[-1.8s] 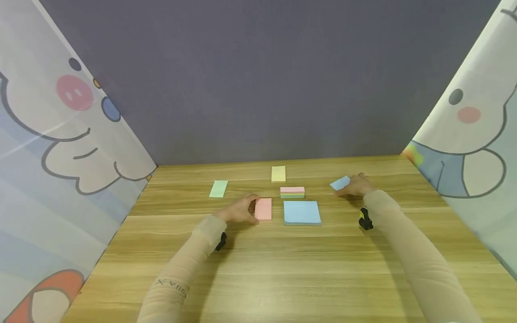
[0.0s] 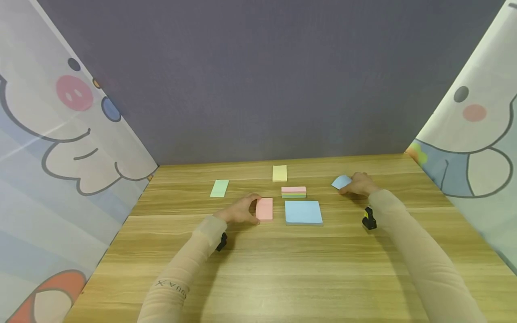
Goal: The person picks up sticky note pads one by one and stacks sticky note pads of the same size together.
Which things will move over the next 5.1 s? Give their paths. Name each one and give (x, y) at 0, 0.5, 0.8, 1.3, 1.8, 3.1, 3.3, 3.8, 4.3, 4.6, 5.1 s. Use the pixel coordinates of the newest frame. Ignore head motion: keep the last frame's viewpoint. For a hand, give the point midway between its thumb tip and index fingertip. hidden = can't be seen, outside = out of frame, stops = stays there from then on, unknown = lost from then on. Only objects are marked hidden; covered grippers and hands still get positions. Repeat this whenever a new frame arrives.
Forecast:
small blue sticky note pad: (342, 182) (342, 182) (342, 182) (341, 180) (340, 177) (333, 173) (330, 172) (326, 171) (322, 171) (318, 170) (312, 171)
right hand: (349, 189) (350, 187) (350, 187) (348, 186) (347, 182) (338, 175) (335, 175) (331, 174) (325, 175) (322, 174) (315, 173)

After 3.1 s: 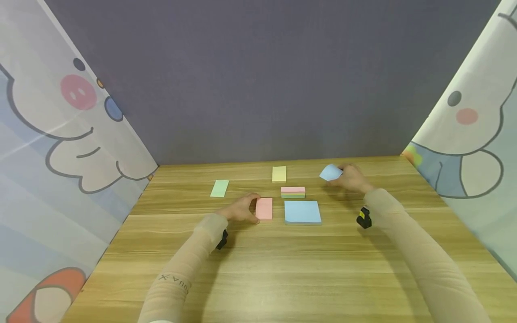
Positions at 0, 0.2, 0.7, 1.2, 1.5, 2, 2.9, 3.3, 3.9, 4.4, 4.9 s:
small blue sticky note pad: (331, 173) (329, 172) (325, 171) (321, 171) (317, 171) (311, 171) (300, 175) (296, 177) (289, 181) (284, 184) (278, 187)
right hand: (336, 176) (334, 175) (330, 175) (324, 175) (321, 174) (314, 174) (303, 178) (297, 181) (291, 184) (285, 186) (279, 189)

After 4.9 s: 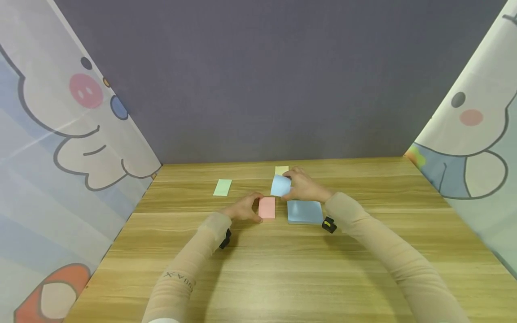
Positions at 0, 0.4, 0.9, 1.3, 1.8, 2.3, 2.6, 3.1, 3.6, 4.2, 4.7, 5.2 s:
small blue sticky note pad: (281, 187) (279, 188) (274, 191) (270, 196) (268, 202) (268, 205) (267, 205) (266, 206) stops
right hand: (282, 188) (279, 191) (274, 195) (270, 199) (268, 207) (267, 209) (266, 210) (264, 212) (265, 212) (265, 214) (269, 210) (270, 215)

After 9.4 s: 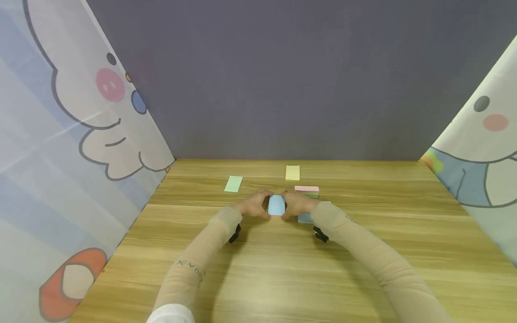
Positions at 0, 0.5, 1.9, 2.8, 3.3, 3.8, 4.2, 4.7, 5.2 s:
left hand: (273, 209) (271, 207) (224, 180) (226, 184) unknown

